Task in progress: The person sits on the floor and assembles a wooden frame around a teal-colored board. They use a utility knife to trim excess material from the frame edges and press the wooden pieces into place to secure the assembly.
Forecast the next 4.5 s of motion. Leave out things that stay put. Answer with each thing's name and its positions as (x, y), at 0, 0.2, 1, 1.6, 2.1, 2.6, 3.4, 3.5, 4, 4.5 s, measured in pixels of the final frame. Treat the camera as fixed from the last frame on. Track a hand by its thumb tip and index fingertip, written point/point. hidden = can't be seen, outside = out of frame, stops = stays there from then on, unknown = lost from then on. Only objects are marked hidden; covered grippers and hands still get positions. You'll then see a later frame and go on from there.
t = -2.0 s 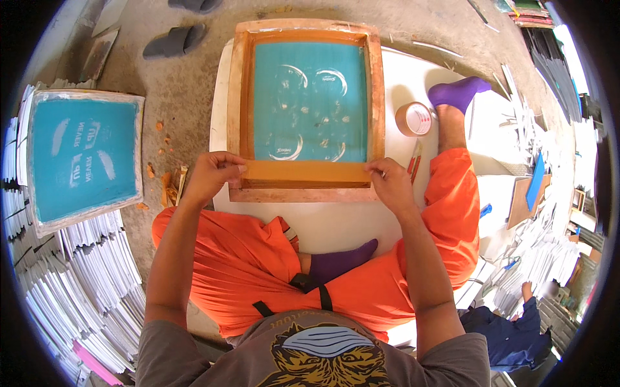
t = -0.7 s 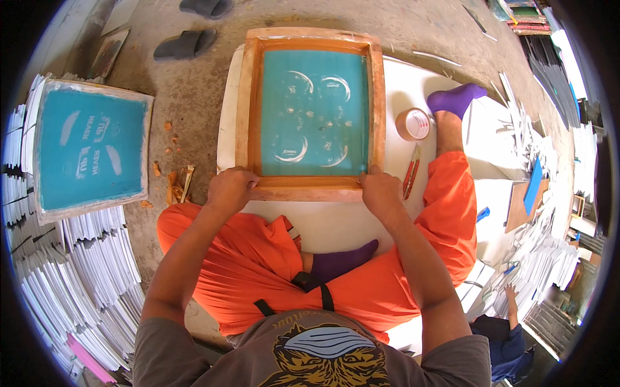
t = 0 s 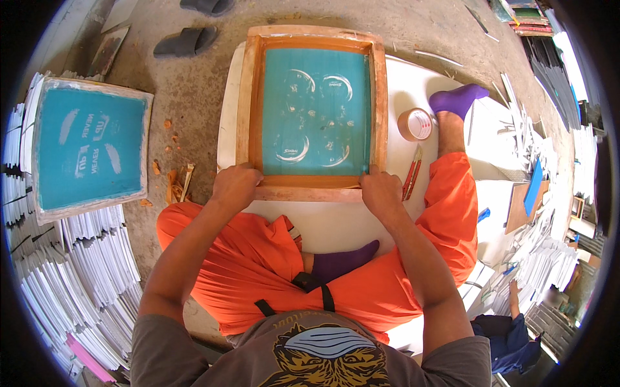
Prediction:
left hand: (253, 184)/(256, 181) (252, 184)/(256, 182) (251, 184)/(252, 184) (253, 182)/(252, 182) (255, 181)/(253, 180) (256, 176)/(255, 176) (270, 181)/(267, 168) (288, 188)/(285, 166) (327, 211)/(324, 184) (325, 204)/(322, 189)
right hand: (368, 183)/(369, 184) (368, 182)/(369, 184) (368, 182)/(370, 184) (367, 182)/(369, 184) (366, 181)/(367, 182) (365, 178)/(365, 180) (361, 172)/(357, 170) (352, 170)/(349, 169) (346, 194)/(343, 185) (342, 204)/(342, 189)

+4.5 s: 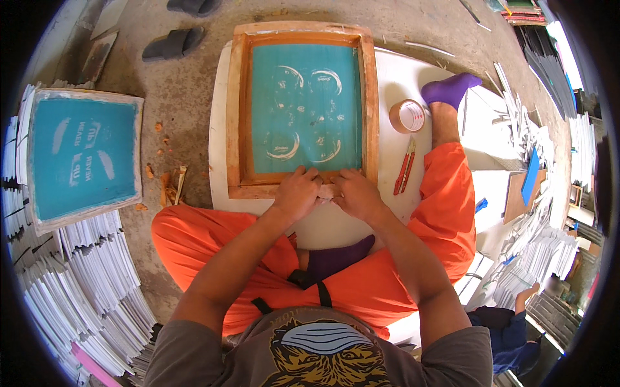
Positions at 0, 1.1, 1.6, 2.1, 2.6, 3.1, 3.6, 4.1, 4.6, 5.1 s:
left hand: (319, 200)/(315, 185) (273, 203)/(261, 187) (260, 198)/(253, 183) (243, 193)/(242, 187) (250, 199)/(247, 186) (269, 199)/(267, 172) (329, 203)/(324, 182) (347, 198)/(347, 184) (362, 205)/(351, 178) (362, 199)/(352, 176)
right hand: (336, 199)/(336, 185) (337, 196)/(341, 181) (315, 198)/(313, 185) (260, 201)/(260, 190) (303, 203)/(295, 182) (312, 198)/(308, 180) (372, 160)/(374, 159) stops

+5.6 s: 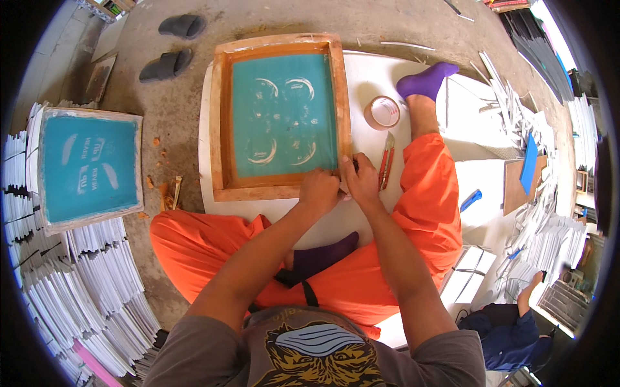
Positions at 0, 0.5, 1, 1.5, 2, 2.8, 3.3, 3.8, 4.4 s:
left hand: (341, 194)/(336, 181) (343, 193)/(337, 180) (342, 196)/(337, 182) (342, 198)/(337, 180) (304, 199)/(301, 180) (285, 197)/(280, 189) (260, 198)/(249, 184) (234, 179)/(225, 189) (235, 183)/(227, 191)
right hand: (343, 157)/(352, 161) (345, 155)/(352, 158) (343, 153)/(352, 158) (344, 154)/(351, 157) (316, 185)/(323, 162) (300, 198)/(306, 180) (308, 198)/(325, 178) (284, 203)/(294, 191) (247, 193)/(251, 173)

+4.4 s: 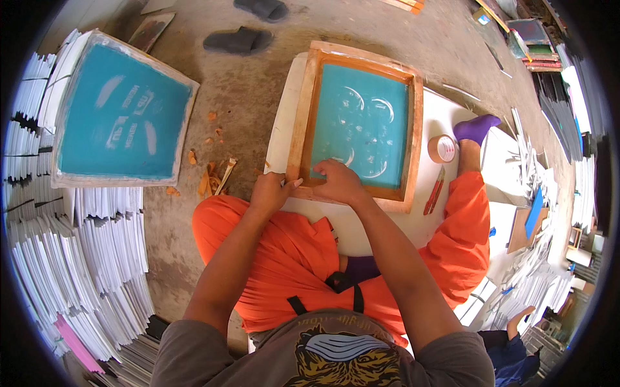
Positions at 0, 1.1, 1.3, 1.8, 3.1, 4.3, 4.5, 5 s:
left hand: (300, 181)/(285, 187) (293, 172)/(285, 183) (301, 169)/(284, 182) (309, 184)/(284, 187) (329, 212)/(330, 193) (334, 212)/(336, 194) (347, 217)/(345, 199) (378, 218)/(375, 207)
right hand: (311, 193)/(315, 175) (297, 195)/(299, 180) (297, 198)/(302, 177) (337, 211)/(344, 184) (354, 215)/(360, 193) (404, 186)/(414, 177) stops

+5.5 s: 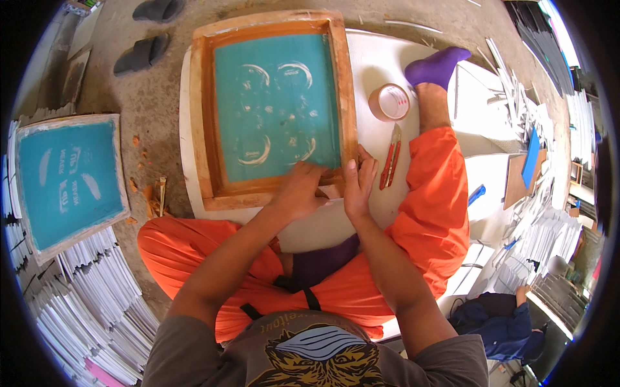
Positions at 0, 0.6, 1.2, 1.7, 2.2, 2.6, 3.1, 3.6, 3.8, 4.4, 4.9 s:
left hand: (325, 193)/(326, 177) (281, 203)/(274, 188) (262, 206)/(256, 184) (240, 213)/(230, 193) (211, 105)/(187, 106) (212, 81)/(199, 98) (213, 68)/(197, 80) (207, 65)/(194, 79) (199, 65)/(195, 76) (201, 65)/(199, 82) (207, 69)/(205, 79)
right hand: (346, 162)/(360, 147) (344, 160)/(359, 146) (343, 153)/(361, 139) (343, 146)/(361, 135) (344, 148)/(361, 136) (341, 155)/(359, 146) (337, 157)/(358, 146) (335, 159)/(359, 148) (335, 160)/(358, 148) (271, 140)/(281, 117) unknown

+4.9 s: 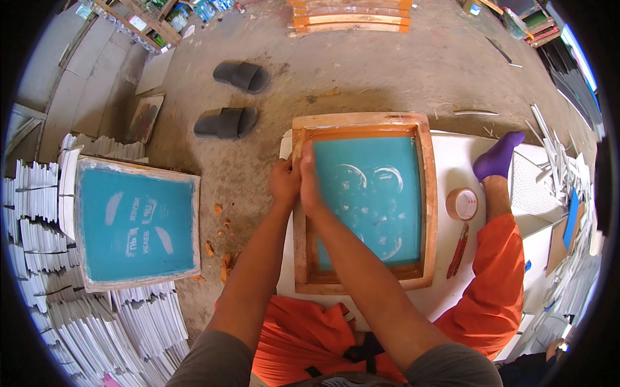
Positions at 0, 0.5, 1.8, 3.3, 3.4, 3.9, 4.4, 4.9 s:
left hand: (301, 156)/(296, 163) (302, 155)/(300, 161) (303, 156)/(299, 166) (316, 247)/(292, 232) (316, 244)/(295, 230) (310, 175)/(290, 182) (302, 171)/(290, 173) (307, 222)/(288, 226)

